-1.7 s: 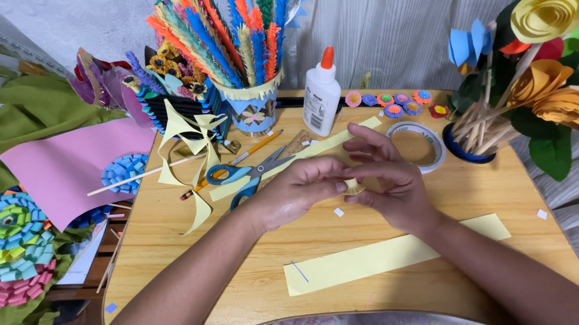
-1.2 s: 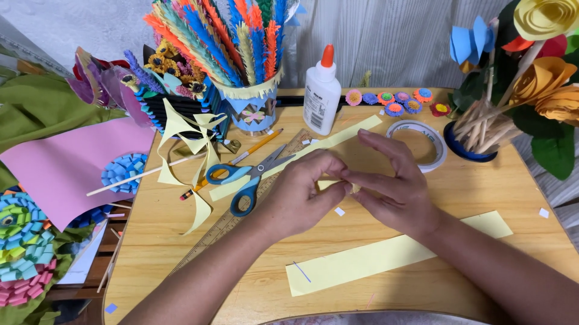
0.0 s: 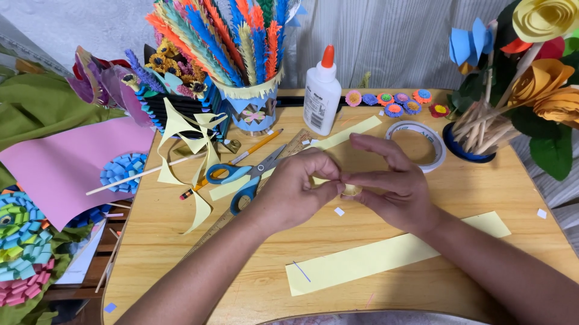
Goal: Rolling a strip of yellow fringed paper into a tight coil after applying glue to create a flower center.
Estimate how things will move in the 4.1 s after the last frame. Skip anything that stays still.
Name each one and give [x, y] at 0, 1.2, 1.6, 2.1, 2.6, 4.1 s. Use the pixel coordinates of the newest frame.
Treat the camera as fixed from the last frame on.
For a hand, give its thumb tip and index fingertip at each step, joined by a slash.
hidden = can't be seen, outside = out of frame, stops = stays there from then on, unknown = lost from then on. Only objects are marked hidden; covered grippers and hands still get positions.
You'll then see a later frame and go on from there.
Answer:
left hand: [336, 185]/[342, 182] [335, 179]/[338, 179] [330, 178]/[331, 186] [338, 187]/[340, 186] [346, 189]/[353, 182] [342, 186]/[351, 178]
right hand: [344, 196]/[346, 181] [346, 182]/[348, 172] [343, 186]/[342, 178] [342, 201]/[344, 184] stops

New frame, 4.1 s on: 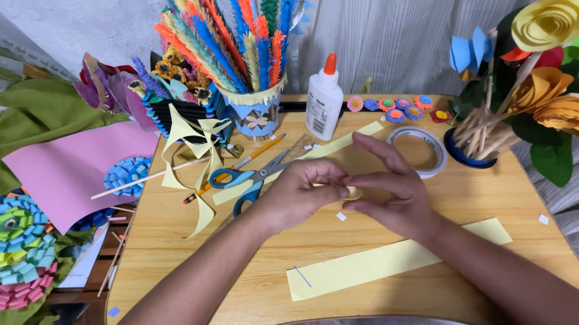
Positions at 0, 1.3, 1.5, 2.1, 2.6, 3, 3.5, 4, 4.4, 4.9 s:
left hand: [344, 191]/[352, 183] [338, 188]/[339, 189] [341, 190]/[343, 188] [353, 186]/[356, 177] [349, 184]/[354, 176] [338, 183]/[342, 180] [351, 184]/[359, 178] [345, 183]/[348, 179] [337, 187]/[338, 182] [337, 189]/[340, 184]
right hand: [344, 205]/[348, 181] [341, 192]/[347, 182] [344, 196]/[348, 184] [351, 189]/[352, 176] [351, 189]/[352, 176] [349, 191]/[350, 178] [347, 196]/[350, 178] [348, 194]/[350, 180] [348, 189]/[349, 177] [347, 195]/[350, 182]

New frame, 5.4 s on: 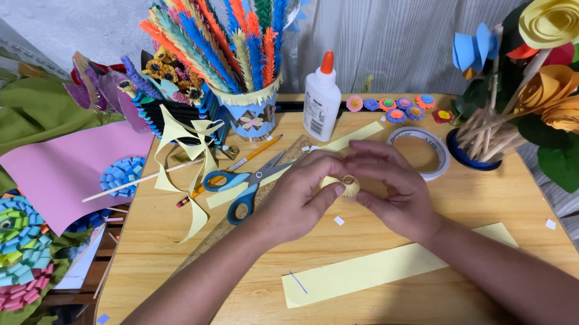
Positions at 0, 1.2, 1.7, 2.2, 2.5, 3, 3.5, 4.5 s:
left hand: [340, 185]/[351, 175] [340, 178]/[338, 170] [342, 185]/[339, 175] [344, 188]/[340, 179] [344, 189]/[339, 182] [340, 197]/[336, 187] [335, 190]/[333, 193] [341, 182]/[339, 188]
right hand: [351, 190]/[350, 167] [355, 174]/[349, 166] [356, 176]/[352, 169] [353, 177]/[349, 168] [353, 178]/[348, 171] [347, 188]/[344, 181] [346, 187]/[343, 183] [350, 184]/[344, 181]

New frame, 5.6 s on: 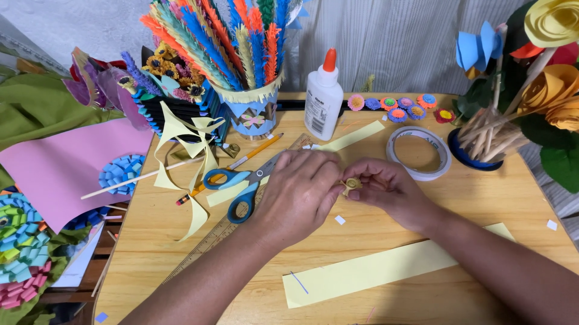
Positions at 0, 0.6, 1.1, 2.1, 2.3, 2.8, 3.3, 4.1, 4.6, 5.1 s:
left hand: [341, 184]/[336, 181] [341, 181]/[341, 181] [339, 181]/[339, 183] [339, 179]/[337, 181] [339, 178]/[335, 180] [340, 179]/[336, 181] [337, 179]/[337, 184] [337, 181]/[339, 184] [337, 188]/[336, 167] [336, 187]/[337, 160]
right hand: [348, 194]/[344, 180] [348, 195]/[342, 181] [347, 198]/[344, 180] [351, 198]/[344, 181] [348, 196]/[342, 179] [349, 194]/[345, 160] [356, 184]/[345, 164] [350, 188]/[347, 173] stops

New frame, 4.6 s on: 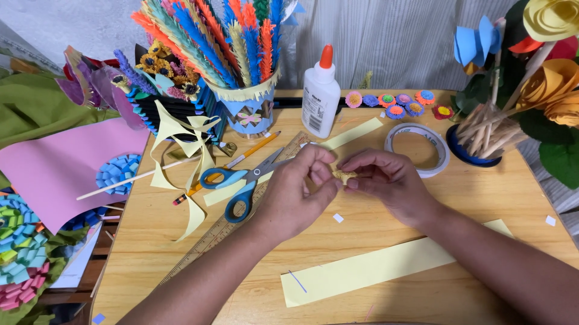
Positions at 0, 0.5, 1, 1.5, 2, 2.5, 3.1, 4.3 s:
yellow fringed paper coil: [343, 175] [343, 178] [341, 175] [342, 174] [341, 171] [343, 169] [345, 161] [360, 151]
white glue bottle with orange cap: [320, 98] [320, 98] [320, 98] [320, 98] [320, 98] [320, 98] [320, 98] [394, 53]
left hand: [335, 186]/[334, 165] [334, 184]/[334, 157] [329, 184]/[330, 153] [330, 182]/[331, 151] [327, 178]/[328, 153] [326, 174]/[329, 155] [324, 165]/[332, 149] [397, 93]/[372, 70]
right hand: [350, 183]/[347, 170] [347, 187]/[345, 174] [344, 186]/[341, 177] [343, 184]/[339, 169] [349, 176]/[342, 162] [353, 172]/[342, 157] [355, 166]/[348, 148] [365, 156]/[360, 137]

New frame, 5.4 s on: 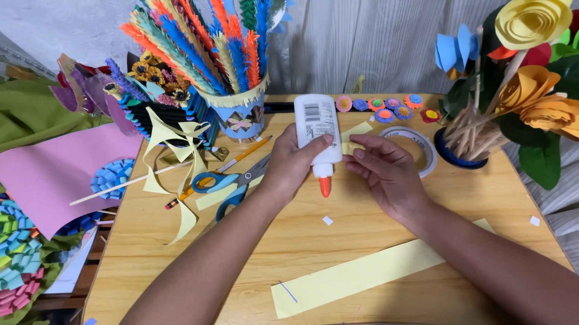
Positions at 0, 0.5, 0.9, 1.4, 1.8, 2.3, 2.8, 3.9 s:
white glue bottle with orange cap: [318, 137] [318, 137] [319, 140] [307, 117] [306, 101] [307, 98] stops
left hand: [330, 135]/[322, 126] [330, 136]/[323, 129] [331, 139]/[324, 134] [325, 123]/[312, 116] [330, 121]/[313, 108] [335, 122]/[315, 101] [338, 121]/[316, 97] [332, 122]/[314, 100]

